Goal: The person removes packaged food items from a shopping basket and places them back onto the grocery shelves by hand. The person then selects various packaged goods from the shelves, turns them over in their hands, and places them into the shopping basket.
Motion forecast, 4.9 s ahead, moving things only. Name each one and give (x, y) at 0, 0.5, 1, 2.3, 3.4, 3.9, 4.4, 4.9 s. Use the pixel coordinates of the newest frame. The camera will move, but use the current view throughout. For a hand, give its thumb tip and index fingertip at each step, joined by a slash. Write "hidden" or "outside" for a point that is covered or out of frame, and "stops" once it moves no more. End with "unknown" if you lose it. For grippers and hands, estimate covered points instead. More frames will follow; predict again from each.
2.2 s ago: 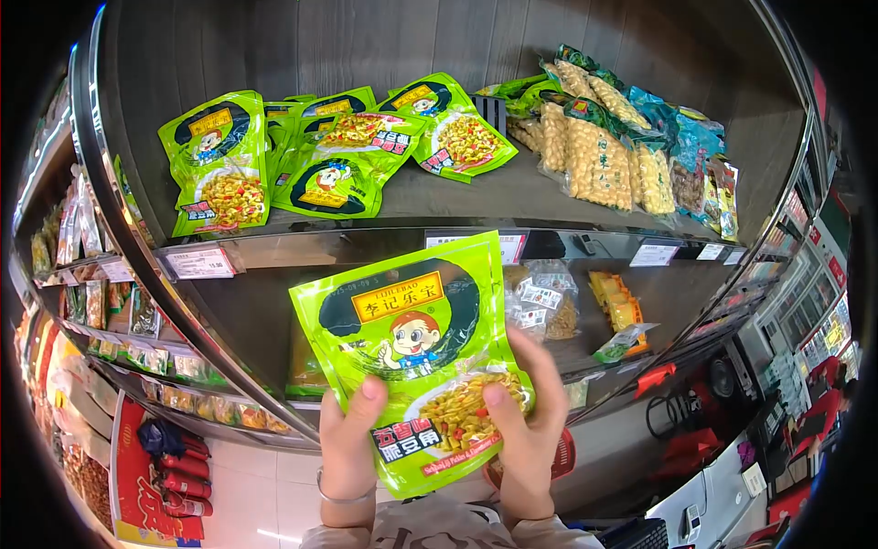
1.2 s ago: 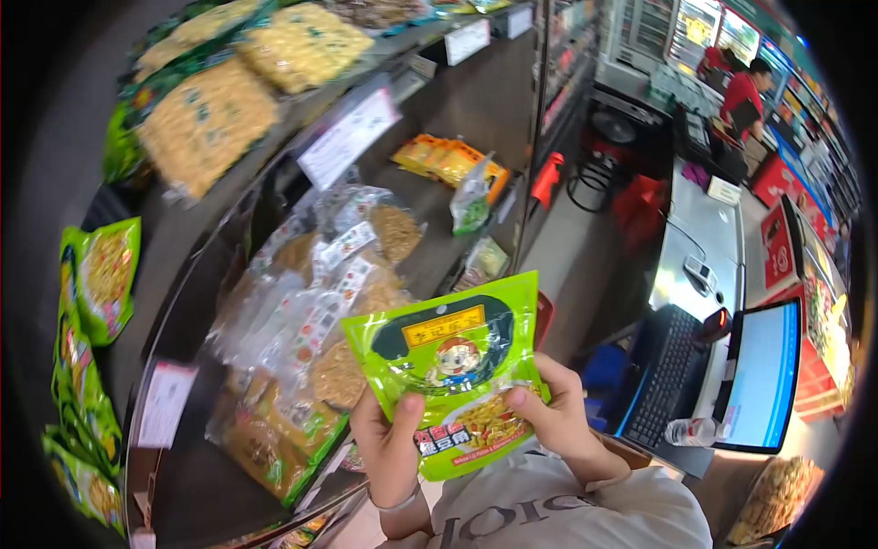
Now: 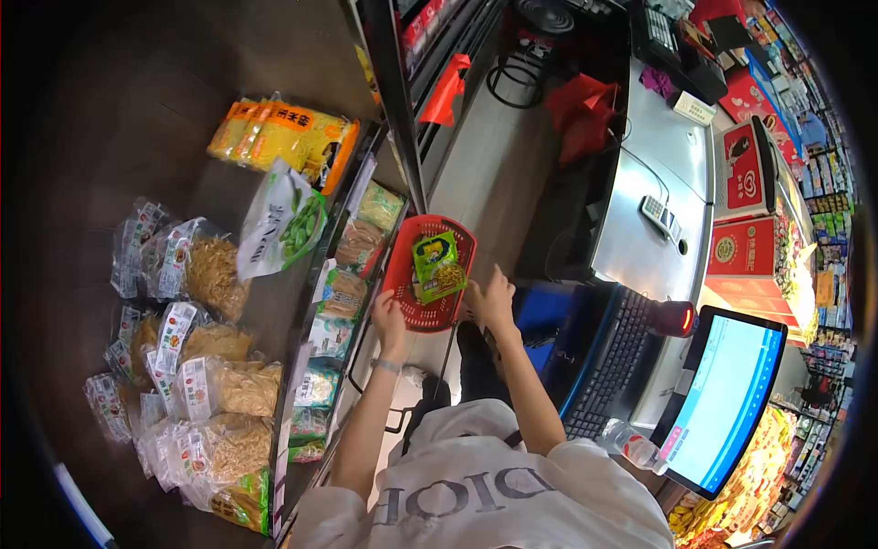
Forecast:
left hand: (395, 298)/(394, 290) outside unknown
right hand: (475, 281)/(496, 267) (254, 536)/(237, 516) unknown

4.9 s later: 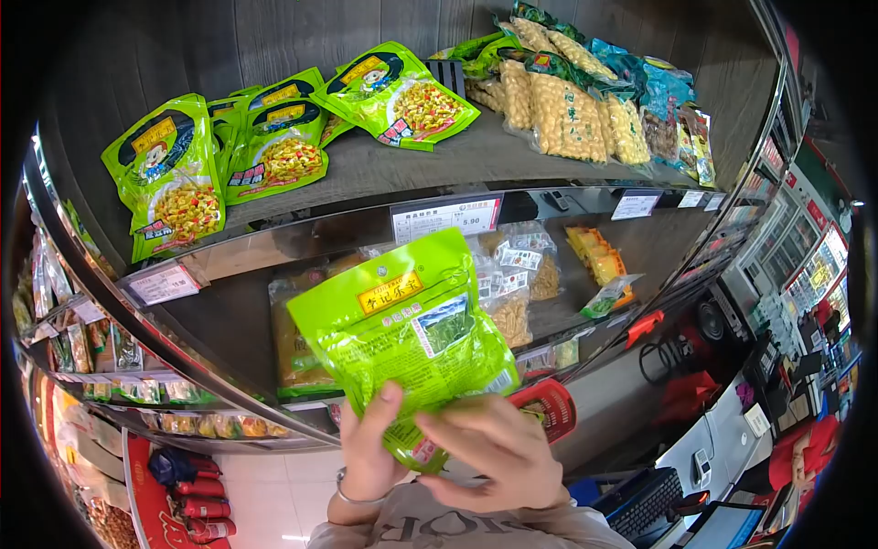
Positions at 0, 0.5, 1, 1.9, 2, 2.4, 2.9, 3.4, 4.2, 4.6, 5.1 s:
green cartoon pickled bean pouch: (405, 343) (423, 351) (392, 319) (582, 367) (602, 374) (647, 365) (611, 395) (524, 424) stops
left hand: (395, 389)/(398, 352) (386, 383)/(386, 349) (408, 383)/(399, 337) (555, 402)/(554, 370) (585, 397)/(582, 375) (638, 371)/(633, 365) (609, 393)/(602, 391) (570, 376)/(570, 371) (361, 377)/(380, 375) (162, 281)/(167, 265) (266, 201)/(275, 173)
right hand: (441, 460)/(434, 407) (460, 399)/(464, 373) (421, 447)/(421, 403) (595, 401)/(604, 374) (613, 404)/(620, 380) (654, 385)/(654, 377) (612, 406)/(615, 409) (640, 410)/(647, 411) (529, 336)/(538, 325) (321, 224)/(295, 200) (401, 197)/(388, 158)

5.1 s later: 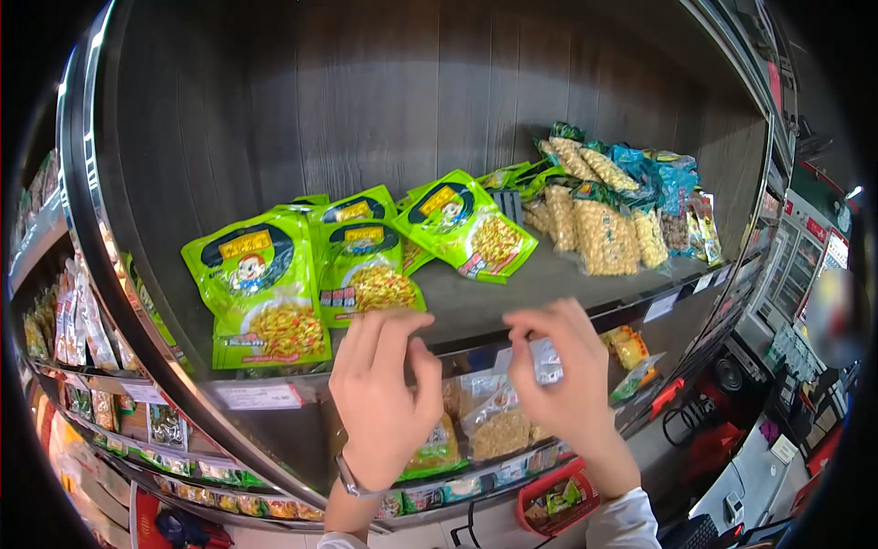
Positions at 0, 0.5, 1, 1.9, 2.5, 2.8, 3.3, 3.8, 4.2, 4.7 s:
green cartoon pickled bean pouch: (466, 226) (461, 227) (541, 199) (609, 420) (574, 457) (571, 456) (607, 445) (567, 462) (604, 480) (640, 497)
left hand: (411, 346)/(422, 325) (511, 284)/(484, 263) (510, 273)/(499, 247) (585, 473)/(579, 420) (561, 490)/(552, 456) (566, 486)/(556, 455) (592, 495)/(551, 424) (537, 475)/(541, 452) (573, 470)/(580, 465) (624, 491)/(623, 488)
right hand: (523, 345)/(521, 321) (516, 256)/(526, 233) (594, 239)/(580, 230) (608, 483)/(610, 461) (600, 501)/(615, 444) (602, 493)/(614, 446) (597, 487)/(628, 454) (602, 492)/(617, 466) (619, 511)/(634, 493) (657, 509)/(667, 498)

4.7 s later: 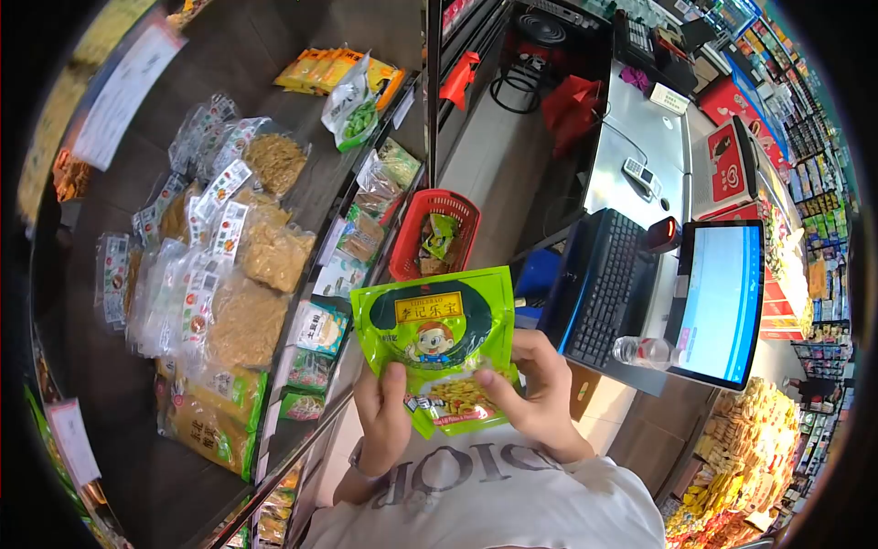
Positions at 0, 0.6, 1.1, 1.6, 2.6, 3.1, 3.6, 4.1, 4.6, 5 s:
green cartoon pickled bean pouch: (439, 349) (473, 231) (449, 190) hidden hidden hidden hidden hidden hidden hidden
white and green pickled garlic pouch: (353, 106) (353, 106) (353, 106) (351, 113) (362, 78) (497, 145) (429, 230) (456, 212) (292, 199) (371, 184)
left hand: (397, 364)/(402, 340) (450, 233)/(452, 234) (419, 206)/(418, 201) (360, 139)/(337, 132) (326, 142)/(351, 146) (579, 315)/(449, 156) (457, 356)/(437, 247) (420, 280)/(352, 200) (299, 276)/(373, 140) (382, 250)/(357, 191)
right hand: (480, 373)/(491, 339) (491, 225)/(502, 225) (476, 213)/(487, 196) (367, 130)/(371, 82) (438, 183)/(443, 100) (482, 309)/(516, 195) (609, 336)/(563, 190) (525, 329)/(500, 251) (469, 370)/(422, 335) (477, 275)/(455, 186)

